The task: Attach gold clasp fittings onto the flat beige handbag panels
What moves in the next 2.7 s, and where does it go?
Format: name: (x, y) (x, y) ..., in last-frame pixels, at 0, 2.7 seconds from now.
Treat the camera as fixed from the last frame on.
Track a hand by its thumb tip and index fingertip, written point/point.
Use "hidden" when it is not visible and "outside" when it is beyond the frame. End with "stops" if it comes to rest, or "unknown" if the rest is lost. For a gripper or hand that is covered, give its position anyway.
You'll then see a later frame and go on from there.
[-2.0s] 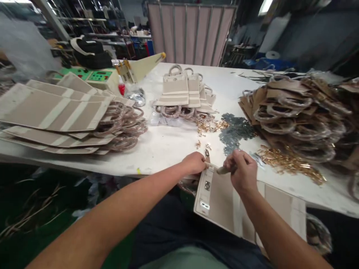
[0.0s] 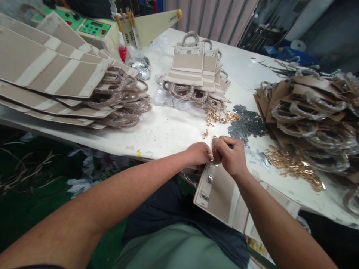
beige handbag panel with handles: (238, 202) (216, 151)
metal hand pressing tool: (223, 149) (290, 158)
left hand: (212, 158)/(209, 160) (192, 200)/(191, 146)
right hand: (212, 139)/(218, 156) (273, 150)/(260, 150)

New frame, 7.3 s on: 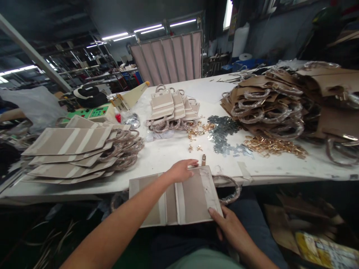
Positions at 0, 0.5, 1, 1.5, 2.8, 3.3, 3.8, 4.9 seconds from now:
metal hand pressing tool: hidden hidden hidden hidden hidden hidden (222, 175) (215, 181)
left hand: (193, 175)/(200, 162) (197, 181)/(200, 173) (200, 181)/(200, 169) (199, 181)/(200, 168) (200, 193)/(200, 180) unknown
right hand: (209, 206)/(208, 213) (222, 200)/(220, 195) (209, 176)/(206, 169) (208, 177)/(205, 168) unknown

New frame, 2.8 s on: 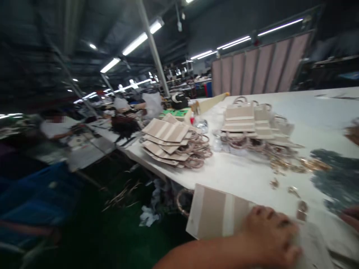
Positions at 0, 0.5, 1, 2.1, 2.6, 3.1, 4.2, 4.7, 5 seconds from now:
beige handbag panel with handles: (244, 223) (242, 224) (240, 226) (241, 221) (237, 218) (238, 214) (237, 216) stops
metal hand pressing tool: hidden hidden outside (333, 255) outside outside outside outside outside
small gray metal backing plate: hidden hidden (323, 250) (311, 252) (308, 251) stops
small gray metal backing plate: hidden hidden hidden hidden hidden hidden (358, 207) outside (325, 214)

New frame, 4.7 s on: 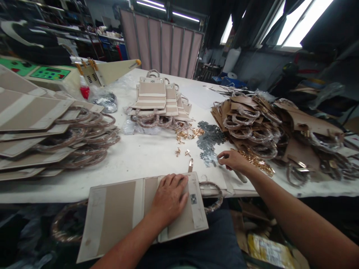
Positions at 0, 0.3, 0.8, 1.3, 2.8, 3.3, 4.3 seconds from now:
beige handbag panel with handles: (144, 211) (146, 212) (147, 215) (152, 221) (149, 211) (151, 209) (155, 213)
metal hand pressing tool: (239, 175) (213, 169) (200, 172) (200, 177) (200, 177) (203, 172) (194, 173)
small gray metal backing plate: (218, 160) (201, 171) (190, 177) (190, 183) (190, 180) (193, 179) hidden
left hand: (185, 193)/(189, 178) (187, 194)/(189, 178) (188, 194)/(189, 180) (189, 193)/(188, 184) (190, 183)/(192, 180) (190, 181)/(191, 180) (190, 178)/(183, 182)
right hand: (220, 161)/(218, 160) (203, 174)/(202, 171) (192, 178)/(194, 179) (191, 183)/(194, 185) (194, 180)/(194, 182) (214, 149)/(216, 162) (187, 159)/(194, 173)

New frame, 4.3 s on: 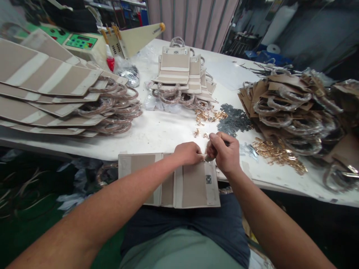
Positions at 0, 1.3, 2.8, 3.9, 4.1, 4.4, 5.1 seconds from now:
beige handbag panel with handles: (169, 182) (169, 181) (170, 179) (171, 174) (171, 174) (170, 176) (168, 177)
metal hand pressing tool: (214, 152) (217, 152) (223, 152) (228, 167) (225, 167) (223, 168) (217, 168)
left hand: (205, 158)/(197, 160) (204, 158)/(202, 158) (199, 208)/(213, 185) (199, 203)/(213, 180) stops
right hand: (208, 136)/(214, 152) (222, 138)/(225, 153) (217, 139)/(220, 151) (240, 148)/(239, 159) (243, 148)/(240, 159) (214, 159)/(218, 171) (211, 157)/(216, 172)

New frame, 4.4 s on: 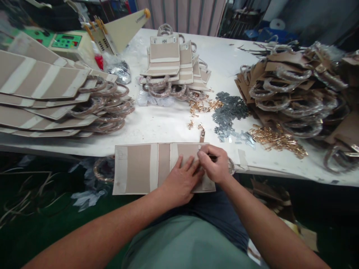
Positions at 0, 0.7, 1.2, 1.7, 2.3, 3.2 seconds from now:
beige handbag panel with handles: (164, 168) (162, 169) (163, 169) (161, 174) (86, 220) (155, 218)
metal hand pressing tool: (210, 157) (205, 158) (210, 160) (235, 236) outside (243, 199)
left hand: (193, 192)/(206, 170) (193, 193)/(204, 171) (193, 194)/(204, 171) (194, 195)/(203, 179) (102, 224)/(117, 190) (73, 210)/(109, 152)
right hand: (201, 148)/(207, 160) (198, 146)/(204, 161) (209, 146)/(213, 160) (223, 192)/(218, 200) (194, 265)/(199, 224) (250, 145)/(227, 175)

